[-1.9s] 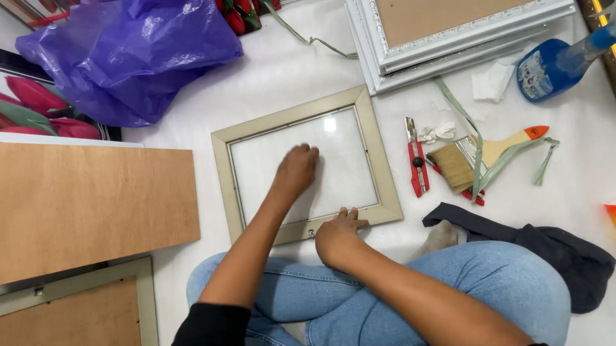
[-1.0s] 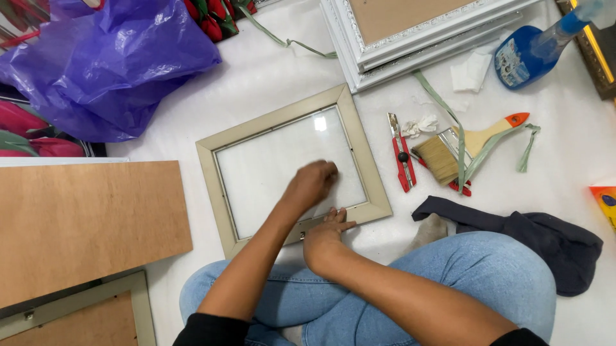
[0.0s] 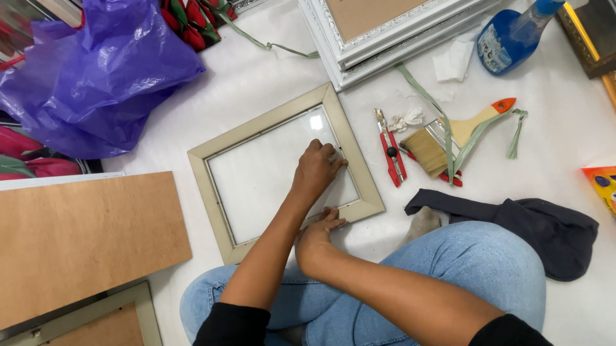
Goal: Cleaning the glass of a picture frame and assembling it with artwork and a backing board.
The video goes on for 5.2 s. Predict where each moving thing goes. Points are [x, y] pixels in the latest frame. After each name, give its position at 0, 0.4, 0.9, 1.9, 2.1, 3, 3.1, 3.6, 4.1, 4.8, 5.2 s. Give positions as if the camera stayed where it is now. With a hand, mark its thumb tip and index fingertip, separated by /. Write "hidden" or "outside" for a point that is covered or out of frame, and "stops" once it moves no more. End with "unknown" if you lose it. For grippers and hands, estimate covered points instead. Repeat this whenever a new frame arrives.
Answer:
small white tissue wad: hidden hidden hidden [325, 194] [311, 157] [298, 176] [296, 178] [289, 188] [278, 213] [249, 224] [254, 194]
left hand: [342, 162]/[333, 155] [341, 162]/[337, 158] [348, 197]/[350, 195] [317, 198]/[317, 196] [308, 158]/[307, 158] [305, 152]/[306, 151] [303, 150]/[304, 146] [282, 190]/[285, 188] [271, 216]/[272, 217] [244, 232]/[246, 226] [248, 199]/[249, 195]
right hand: [314, 242]/[321, 229] [317, 244]/[321, 226] [317, 246]/[324, 239] [320, 255]/[322, 228] [322, 255]/[321, 230] [318, 254]/[319, 230] stops

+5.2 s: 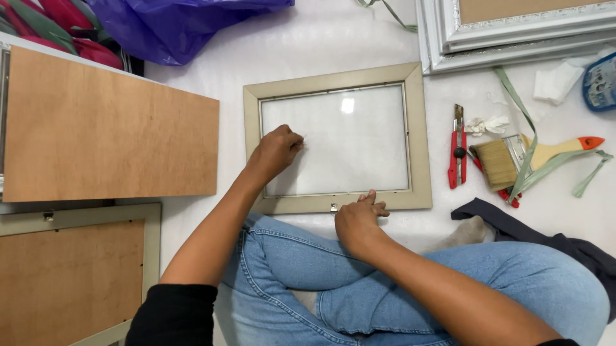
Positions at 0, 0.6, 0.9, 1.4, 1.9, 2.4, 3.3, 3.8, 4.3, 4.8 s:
small white tissue wad: [305, 144] [341, 182] [320, 154] [344, 152] [349, 131] [278, 103] [279, 105] [278, 183] [311, 172] [308, 186]
left hand: [298, 148]/[300, 144] [336, 182]/[336, 181] [323, 150]/[318, 147] [314, 141]/[314, 144] [237, 106]/[244, 113] [201, 88]/[246, 108] [197, 90]/[243, 108] [209, 92]/[244, 111] [219, 94]/[242, 114] [222, 95]/[243, 115]
right hand: [351, 218]/[359, 207] [353, 212]/[363, 198] [340, 184]/[347, 147] [349, 152]/[346, 149] [351, 131]/[351, 127] [284, 106]/[280, 103] [285, 106]/[281, 105] [287, 186]/[283, 188] [316, 173]/[313, 172] [315, 188]/[313, 184]

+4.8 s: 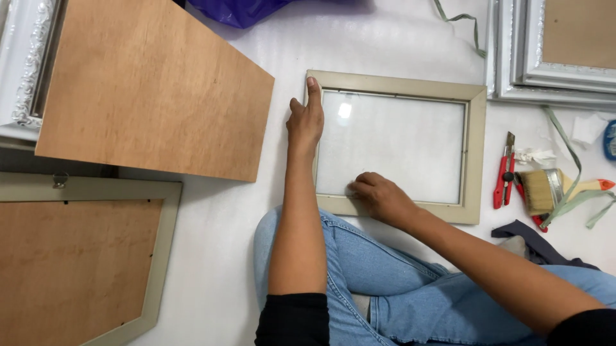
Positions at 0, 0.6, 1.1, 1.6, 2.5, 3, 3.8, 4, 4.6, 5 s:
small white tissue wad: [348, 191] [412, 194] [422, 185] [420, 200] [414, 146] [409, 137] [476, 168] [551, 149] [521, 129] [521, 129]
left hand: [309, 76]/[296, 103] [316, 78]/[297, 102] [318, 80]/[297, 104] [320, 79]/[298, 103] [318, 80]/[298, 103] [322, 80]/[299, 103] [313, 80]/[291, 102] [312, 81]/[289, 101] [382, 174]/[377, 163] [358, 168]/[354, 163]
right hand: [357, 195]/[353, 190] [417, 198]/[413, 190] [427, 188]/[425, 181] [427, 201]/[424, 197] [418, 149]/[417, 144] [415, 140]/[412, 133] [479, 172]/[474, 165] [551, 151]/[553, 147] [554, 139]/[555, 139] [586, 159]/[587, 157]

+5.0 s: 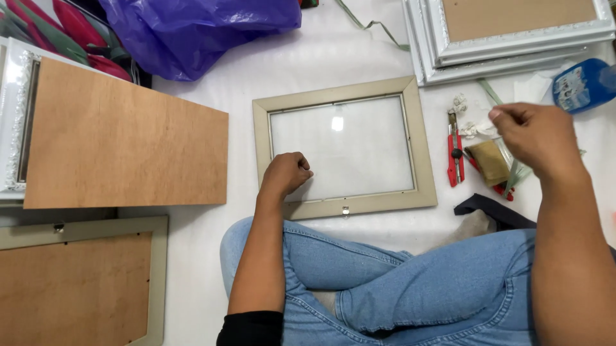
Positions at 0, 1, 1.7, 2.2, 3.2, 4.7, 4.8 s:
larger crumpled white tissue: [477, 129] [477, 129] [474, 120] [468, 111] [476, 93] [491, 78] [487, 74]
left hand: [308, 176]/[305, 173] [442, 132]/[429, 134] [477, 106]/[455, 103] [461, 118]/[455, 115] [474, 93]/[474, 101] [493, 87]/[479, 80] [486, 82]/[480, 81]
right hand: [497, 117]/[504, 114] [504, 116]/[498, 110] [492, 116]/[493, 123] [489, 98]/[483, 102] [479, 100]/[476, 94] [509, 64]/[495, 79] [497, 77]/[490, 78]

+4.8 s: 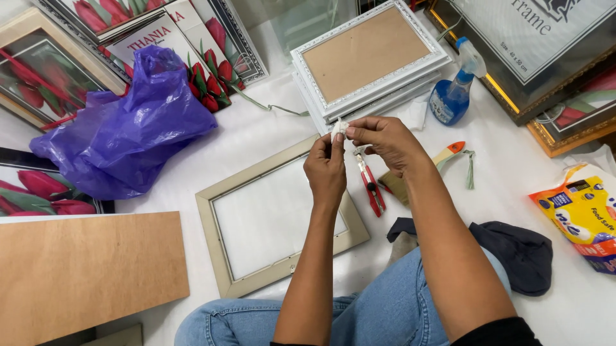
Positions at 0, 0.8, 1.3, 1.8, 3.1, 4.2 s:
larger crumpled white tissue: [340, 130] [346, 134] [326, 167] [285, 180] [230, 215] hidden
left hand: [340, 136]/[340, 135] [303, 179]/[287, 159] [218, 231]/[204, 235] [214, 231]/[210, 226] stops
right hand: [346, 130]/[348, 129] [345, 136]/[345, 130] [331, 172]/[329, 164] [287, 181]/[287, 182] [230, 219]/[230, 219] [273, 202]/[271, 201]

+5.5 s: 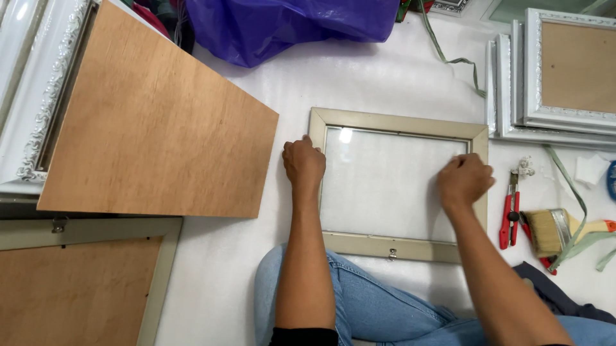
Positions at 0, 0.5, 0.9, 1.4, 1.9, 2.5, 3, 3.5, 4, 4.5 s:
larger crumpled white tissue: hidden hidden hidden hidden hidden [453, 212] [319, 220] [452, 223] [439, 222] [493, 196]
right hand: [456, 163]/[458, 164] [361, 174]/[363, 172] [448, 174]/[449, 177] [387, 190]/[388, 186] [369, 193]/[368, 194] [459, 221]/[462, 218] [331, 230]/[328, 231] [456, 231]/[460, 231] [442, 229]/[443, 226] [515, 221]/[524, 195]

